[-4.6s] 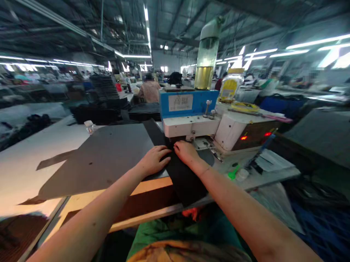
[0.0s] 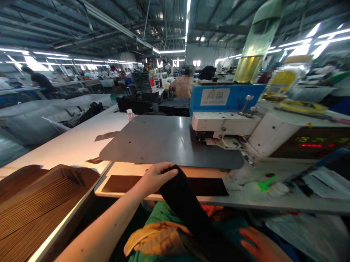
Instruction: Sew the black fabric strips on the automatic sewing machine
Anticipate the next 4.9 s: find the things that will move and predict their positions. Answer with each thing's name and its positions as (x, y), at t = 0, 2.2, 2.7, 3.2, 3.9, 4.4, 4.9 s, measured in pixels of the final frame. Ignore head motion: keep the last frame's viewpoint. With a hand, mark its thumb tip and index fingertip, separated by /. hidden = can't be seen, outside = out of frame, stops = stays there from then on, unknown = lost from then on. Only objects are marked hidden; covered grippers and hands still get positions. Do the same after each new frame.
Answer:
black fabric strip: (196, 221) (193, 222) (168, 205) (159, 190) (164, 186) stops
black fabric strip: hidden hidden hidden hidden outside outside (194, 184)
left hand: (176, 170)/(175, 175) (191, 193)/(193, 192) (115, 181)/(115, 181) (108, 179)/(114, 174) (45, 188)/(41, 190) unknown

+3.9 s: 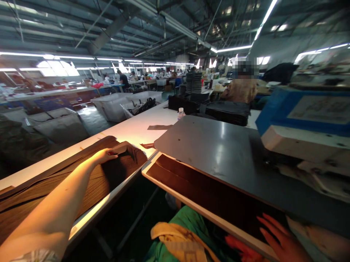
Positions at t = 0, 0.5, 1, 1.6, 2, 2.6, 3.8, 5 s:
black fabric strip: (60, 178) (104, 191) (348, 261) (273, 226) (272, 224) (271, 221) (273, 222) (270, 220)
right hand: (261, 229)/(256, 218) (252, 243)/(236, 216) outside/(292, 201) (268, 174)/(264, 172) (272, 170)/(268, 167) (273, 169)/(263, 163) (272, 165)/(263, 158) unknown

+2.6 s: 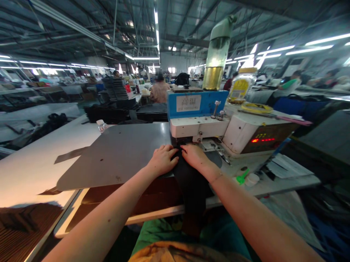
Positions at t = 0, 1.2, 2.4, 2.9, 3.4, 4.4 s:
left hand: (178, 158)/(179, 151) (178, 156)/(178, 149) (176, 164)/(179, 155) (176, 164)/(179, 155) (177, 164)/(180, 156) (179, 162)/(179, 154)
right hand: (183, 150)/(179, 148) (183, 148)/(178, 145) (297, 132)/(291, 136) unknown

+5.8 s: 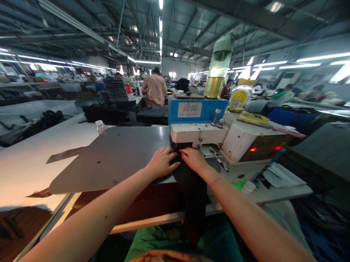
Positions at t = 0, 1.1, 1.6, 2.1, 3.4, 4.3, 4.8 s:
black fabric strip: (194, 193) (191, 190) (190, 184) (187, 180) (180, 168) (174, 153) (167, 143)

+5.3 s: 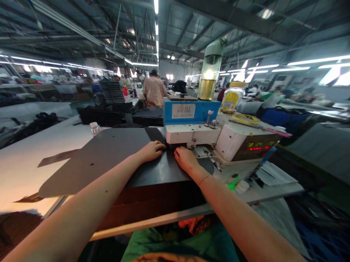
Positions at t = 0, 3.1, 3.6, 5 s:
black fabric strip: (156, 136) (133, 253) (178, 205) outside
left hand: (160, 152)/(166, 149) (129, 139)/(150, 158) (171, 184)/(178, 184) (6, 218)/(9, 204)

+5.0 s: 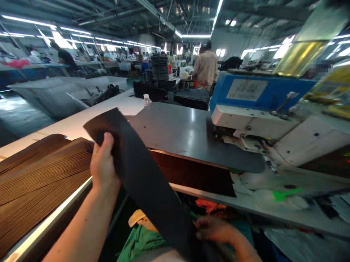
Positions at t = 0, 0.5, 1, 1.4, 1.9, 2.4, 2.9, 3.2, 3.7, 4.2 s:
black fabric strip: (153, 196) (172, 172) (168, 174) (167, 171) (179, 170) stops
black fabric strip: hidden hidden hidden outside outside (148, 195) (224, 181) (220, 175) stops
left hand: (113, 138)/(113, 132) (116, 162)/(114, 161) (112, 157)/(112, 151) (76, 155)/(67, 154) (52, 147)/(50, 144) (148, 209)/(146, 178) (209, 152)/(211, 146) (212, 148)/(214, 143) stops
right hand: (197, 236)/(195, 234) (224, 180)/(219, 179) unknown

